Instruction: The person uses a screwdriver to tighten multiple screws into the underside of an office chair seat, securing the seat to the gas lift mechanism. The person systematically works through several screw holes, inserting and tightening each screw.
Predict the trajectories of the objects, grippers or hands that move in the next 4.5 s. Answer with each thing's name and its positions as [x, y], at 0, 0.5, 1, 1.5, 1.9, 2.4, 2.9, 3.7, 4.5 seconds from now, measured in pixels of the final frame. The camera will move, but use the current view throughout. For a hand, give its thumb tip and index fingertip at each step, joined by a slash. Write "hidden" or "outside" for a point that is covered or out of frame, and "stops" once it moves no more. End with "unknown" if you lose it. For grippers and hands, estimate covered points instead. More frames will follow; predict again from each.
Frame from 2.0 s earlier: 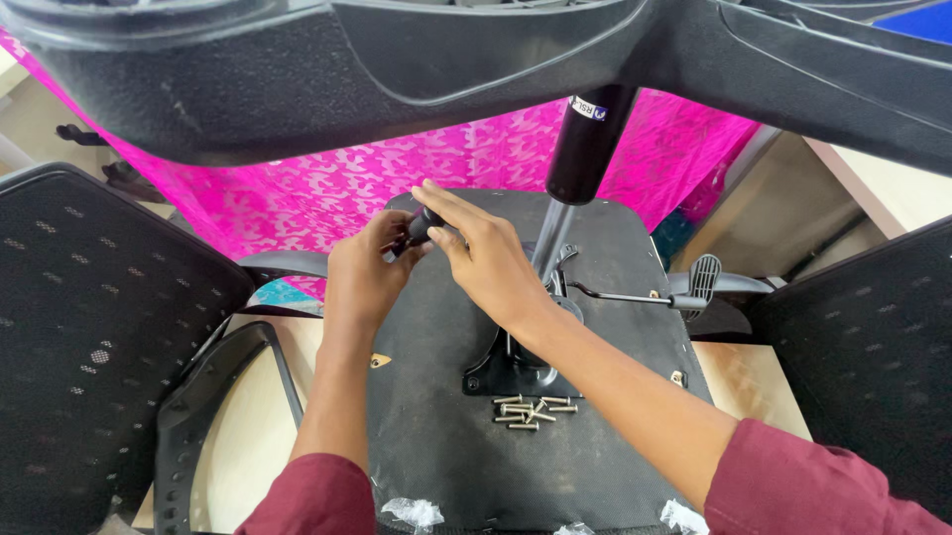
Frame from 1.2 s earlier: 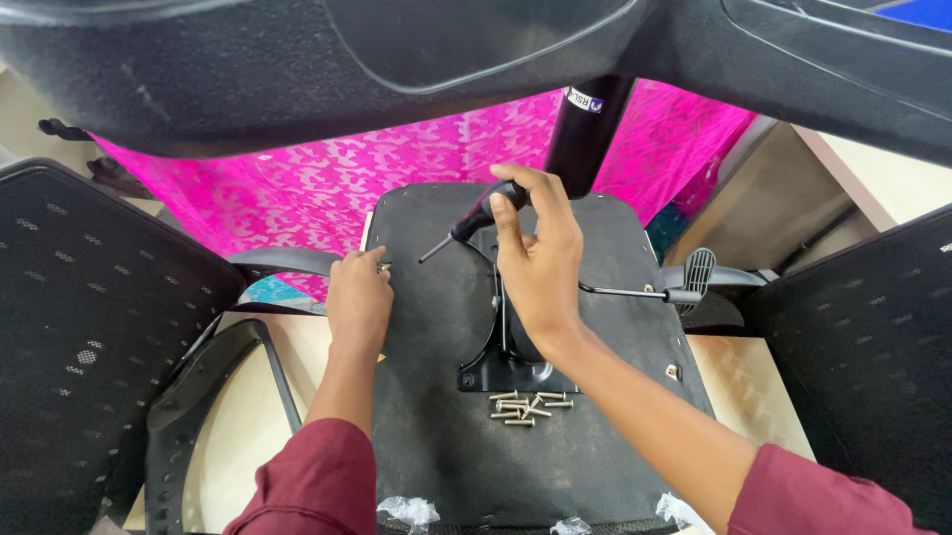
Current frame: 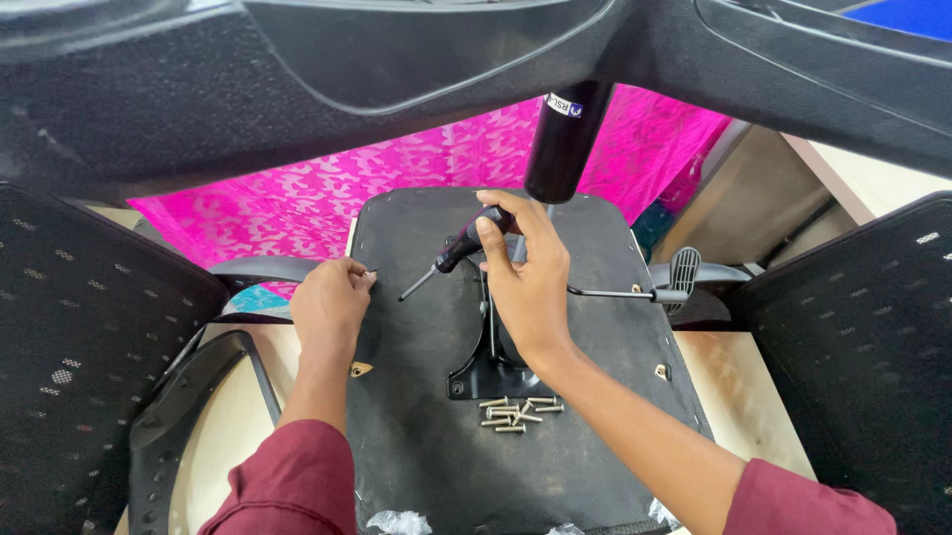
black-handled screwdriver: [454, 253] [454, 254] [454, 256] [438, 232] [410, 239] [405, 239] [404, 238] [385, 239] [383, 231]
left hand: [372, 278]/[362, 276] [375, 277]/[361, 277] [377, 279]/[364, 283] [373, 277]/[358, 278] [376, 275]/[363, 271] [375, 275]/[362, 275] [375, 273]/[362, 277] [371, 285]/[358, 272] [406, 244]/[383, 218]
right hand: [477, 223]/[477, 193] [479, 222]/[481, 196] [479, 224]/[481, 198] [464, 228]/[469, 205] [424, 230]/[430, 210] [420, 228]/[422, 206] [418, 227]/[421, 205] [389, 225]/[386, 192] [394, 236]/[381, 187]

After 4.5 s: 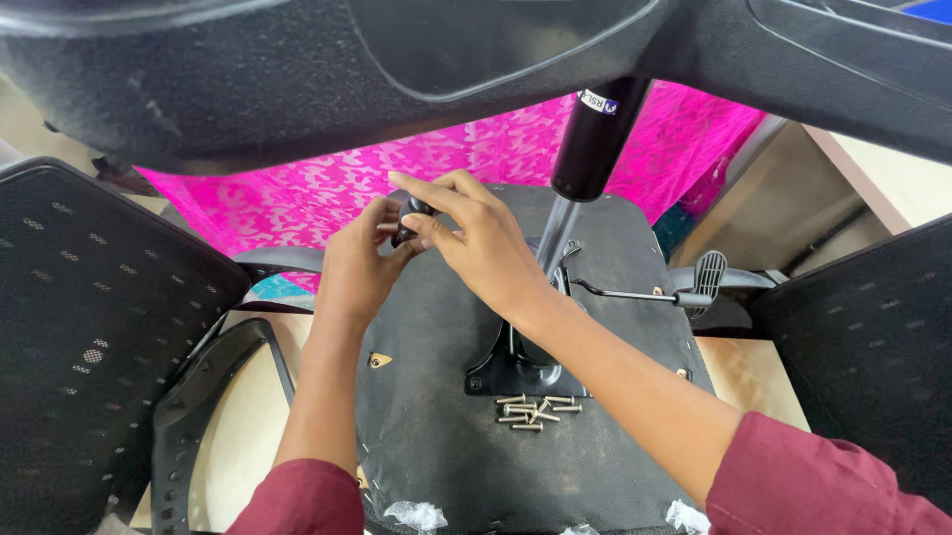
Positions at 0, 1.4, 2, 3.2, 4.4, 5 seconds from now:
left hand: [428, 240]/[406, 214] [421, 242]/[395, 205] [429, 236]/[417, 191] [417, 241]/[405, 212] [427, 242]/[417, 197] [418, 238]/[406, 197]
right hand: [418, 232]/[407, 182] [407, 228]/[396, 182] [419, 214]/[407, 161] [417, 215]/[407, 165] [425, 214]/[413, 166] [427, 210]/[412, 161]

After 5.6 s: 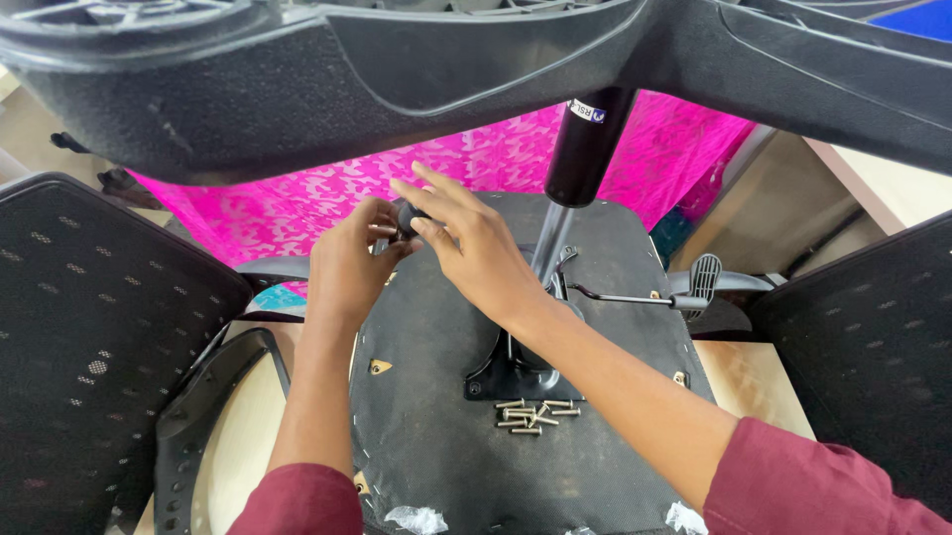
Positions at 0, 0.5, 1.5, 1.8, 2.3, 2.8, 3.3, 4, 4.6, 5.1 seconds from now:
black-handled screwdriver: [406, 221] [425, 223] [523, 251] [580, 253] [624, 291] [632, 350] [625, 368] [638, 391] stops
silver screw: hidden hidden [389, 276] [412, 298] [455, 337] hidden hidden hidden hidden hidden
left hand: [414, 246]/[390, 219] [435, 249]/[416, 209] [386, 281]/[380, 283] [412, 306]/[405, 308] [455, 347]/[446, 344] [500, 431]/[498, 416] [543, 438]/[536, 404] [542, 426]/[533, 410] [547, 423]/[540, 419] [549, 429]/[537, 422]
right hand: [414, 222]/[396, 177] [415, 229]/[414, 182] [554, 220]/[567, 180] [628, 219]/[645, 182] [717, 249]/[713, 227] [704, 317]/[693, 303] [684, 339]/[676, 329] [693, 347]/[678, 335] stops

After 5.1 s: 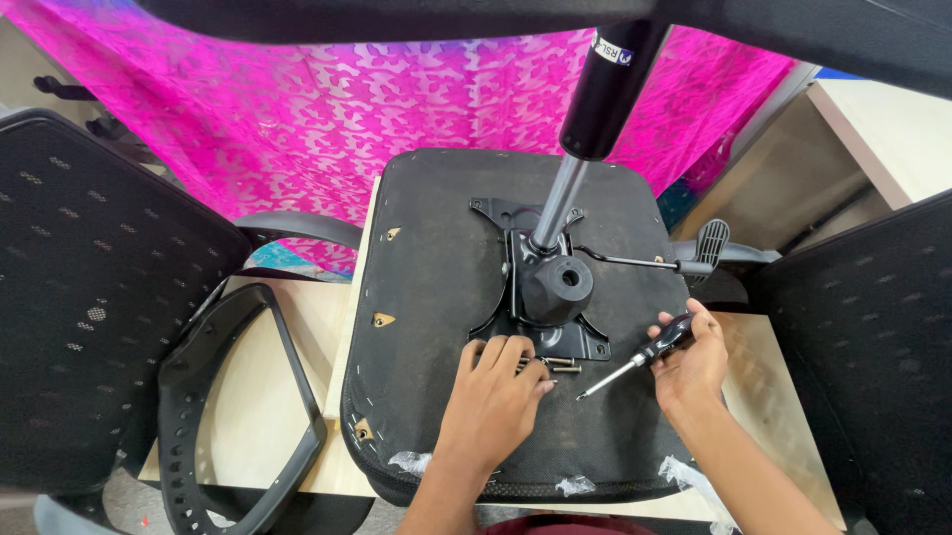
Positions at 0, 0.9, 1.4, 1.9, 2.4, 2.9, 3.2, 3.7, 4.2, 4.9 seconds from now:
black-handled screwdriver: [646, 355] [653, 357] [653, 356] [683, 326] [691, 302] [669, 294] stops
silver screw: hidden [608, 350] [598, 333] [604, 338] [609, 344] hidden hidden hidden hidden hidden
left hand: [552, 384]/[541, 377] [614, 357]/[608, 351] [604, 333]/[596, 326] [618, 347]/[603, 339] [613, 349]/[607, 338] stops
right hand: [705, 316]/[691, 303] [710, 320]/[696, 305] [710, 319]/[699, 301] [779, 280]/[769, 264] [759, 249]/[762, 237] [713, 258]/[715, 225] [696, 252]/[703, 230] [712, 254]/[707, 226] [692, 258]/[698, 237] [691, 257]/[699, 233]

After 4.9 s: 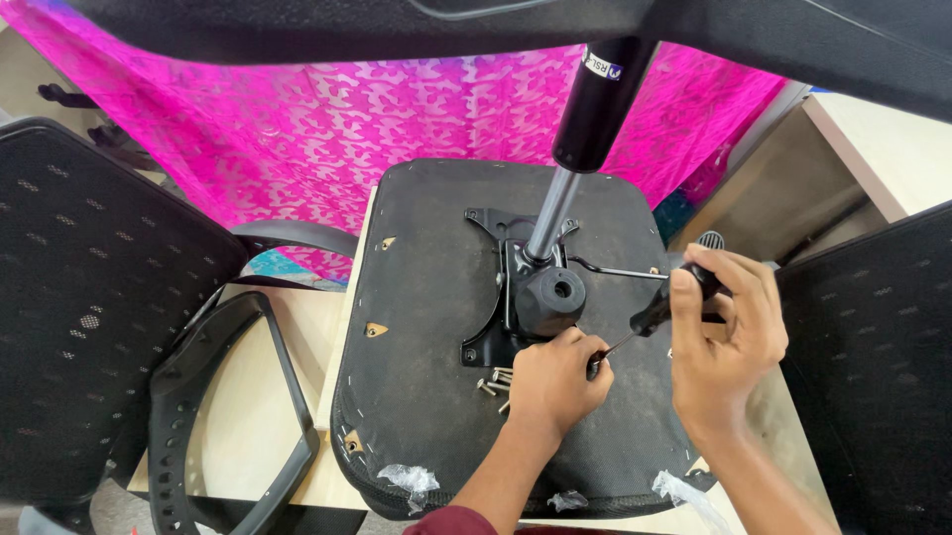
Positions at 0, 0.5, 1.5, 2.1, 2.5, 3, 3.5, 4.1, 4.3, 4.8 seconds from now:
left hand: [605, 361]/[601, 353] [606, 362]/[603, 352] [671, 331]/[652, 292] [672, 342]/[645, 281] [668, 333]/[642, 292] [666, 329]/[654, 295] [670, 332]/[649, 276] [664, 333]/[651, 301] [669, 339]/[641, 289] [666, 323]/[646, 287]

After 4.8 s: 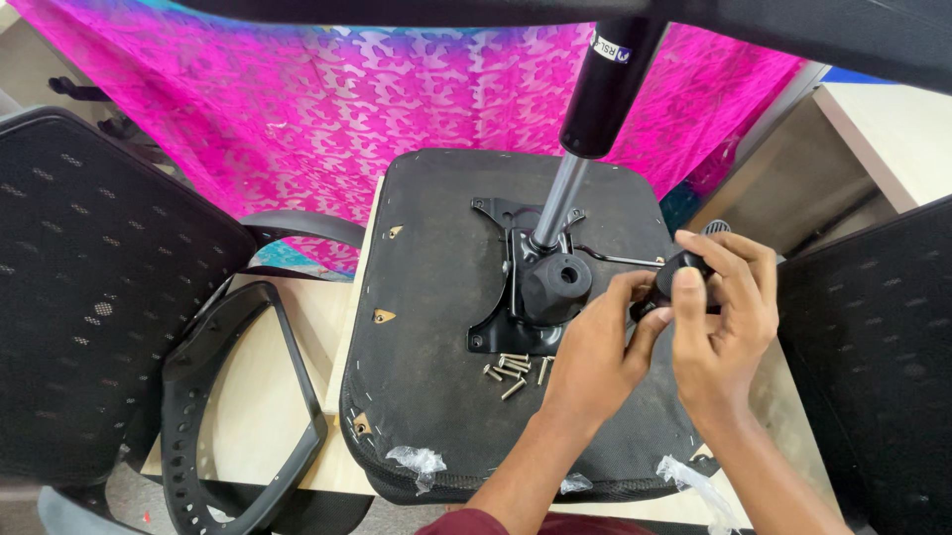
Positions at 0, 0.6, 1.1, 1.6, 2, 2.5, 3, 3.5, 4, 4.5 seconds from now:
left hand: [671, 311]/[651, 275] [674, 317]/[650, 272] [669, 315]/[667, 268] [668, 329]/[647, 276] [670, 328]/[635, 252] [669, 321]/[651, 276] [676, 333]/[644, 269] [669, 318]/[649, 285] [664, 317]/[651, 279] [666, 327]/[644, 269]

